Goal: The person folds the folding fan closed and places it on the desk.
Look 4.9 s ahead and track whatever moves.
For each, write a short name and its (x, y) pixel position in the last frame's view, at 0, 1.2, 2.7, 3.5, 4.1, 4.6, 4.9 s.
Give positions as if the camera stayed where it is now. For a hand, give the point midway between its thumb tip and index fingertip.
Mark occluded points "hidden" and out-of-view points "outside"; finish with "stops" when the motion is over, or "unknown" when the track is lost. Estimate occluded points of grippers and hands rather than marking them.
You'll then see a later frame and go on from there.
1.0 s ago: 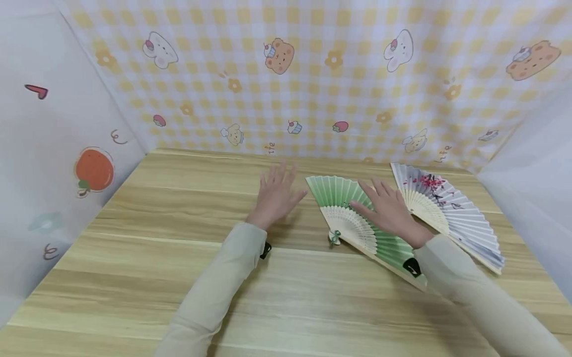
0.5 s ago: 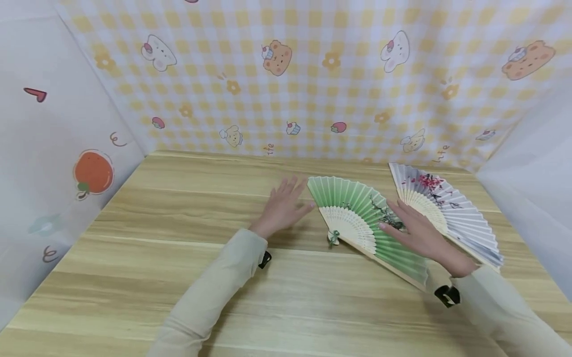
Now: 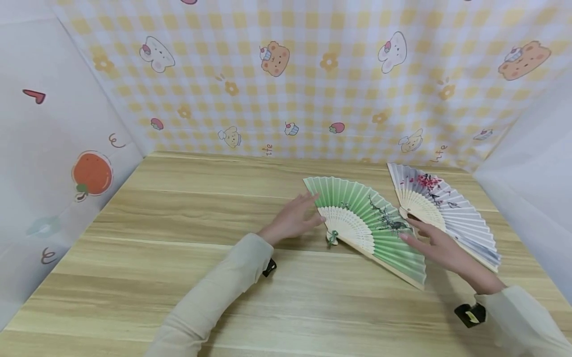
left hand: (319, 206) (335, 234) (331, 237) stops
right hand: (404, 227) (417, 245) (427, 249) (430, 252) (426, 249) (422, 252) (422, 254)

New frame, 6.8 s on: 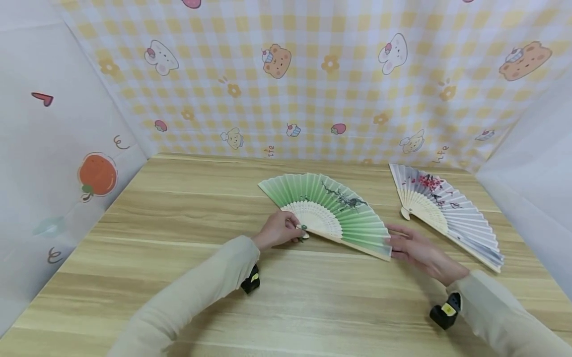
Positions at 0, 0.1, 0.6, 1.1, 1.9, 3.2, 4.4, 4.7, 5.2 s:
green folding fan: (323, 206) (321, 206) (314, 205) stops
left hand: (298, 233) (297, 233) (292, 232) (290, 232) (290, 233) (273, 206) (250, 185) (250, 186) (251, 190)
right hand: (385, 233) (384, 232) (378, 231) stops

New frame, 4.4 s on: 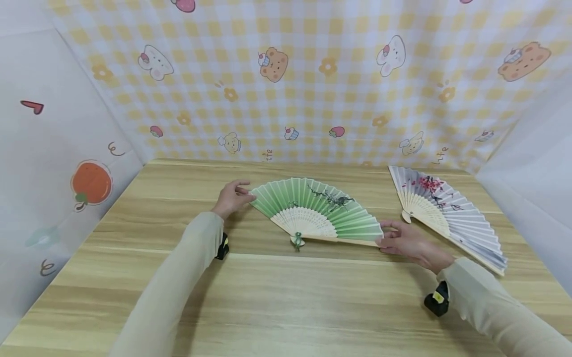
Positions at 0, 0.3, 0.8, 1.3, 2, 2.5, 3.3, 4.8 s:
green folding fan: (311, 208) (311, 208) (311, 207) (310, 209) (309, 210) (309, 210) (311, 209) (314, 193)
left hand: (248, 190) (248, 190) (250, 195) (250, 197) (248, 201) (246, 201) (242, 208) (238, 200)
right hand: (374, 235) (375, 235) (375, 235) (374, 235) (375, 235) (378, 233) (386, 230) (395, 209)

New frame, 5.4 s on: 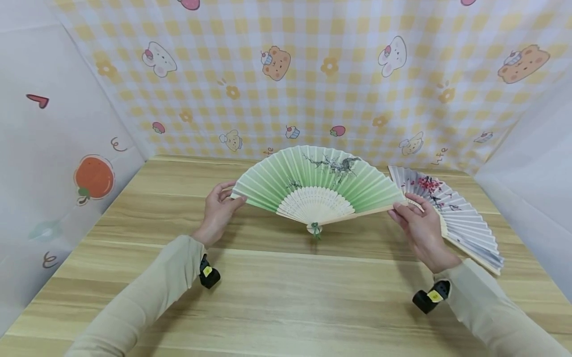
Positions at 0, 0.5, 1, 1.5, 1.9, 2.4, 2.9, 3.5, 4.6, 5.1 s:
green folding fan: (316, 185) (313, 181) (314, 179) (313, 177) (313, 180) (314, 186) (314, 193) (312, 199) (315, 206) (316, 211)
left hand: (236, 191) (230, 189) (231, 188) (230, 188) (232, 188) (235, 189) (240, 190) (244, 186) (258, 183) (264, 184)
right hand: (399, 200) (395, 197) (395, 193) (396, 191) (395, 189) (393, 188) (388, 188) (381, 189) (375, 187) (372, 186)

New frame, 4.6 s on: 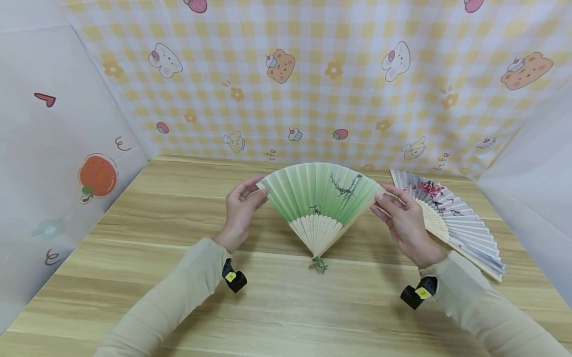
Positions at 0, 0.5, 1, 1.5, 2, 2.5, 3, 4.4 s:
green folding fan: (317, 208) (319, 213) (320, 218) (323, 222) (323, 226) (323, 229) stops
left hand: (261, 184) (267, 185) (273, 187) (280, 188) (287, 190) (289, 191) (293, 192) (297, 189)
right hand: (378, 191) (374, 189) (371, 189) (368, 189) (364, 192) (359, 193) (353, 195) (350, 195)

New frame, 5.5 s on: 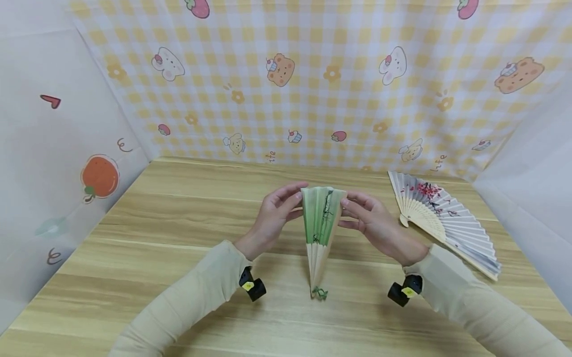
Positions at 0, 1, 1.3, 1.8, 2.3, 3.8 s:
green folding fan: (318, 235) (316, 239) (316, 239) (317, 240) (316, 241) (310, 243)
left hand: (301, 190) (308, 194) (310, 196) (310, 197) (312, 198) (307, 191)
right hand: (336, 200) (333, 205) (332, 205) (333, 205) (331, 203) (315, 198)

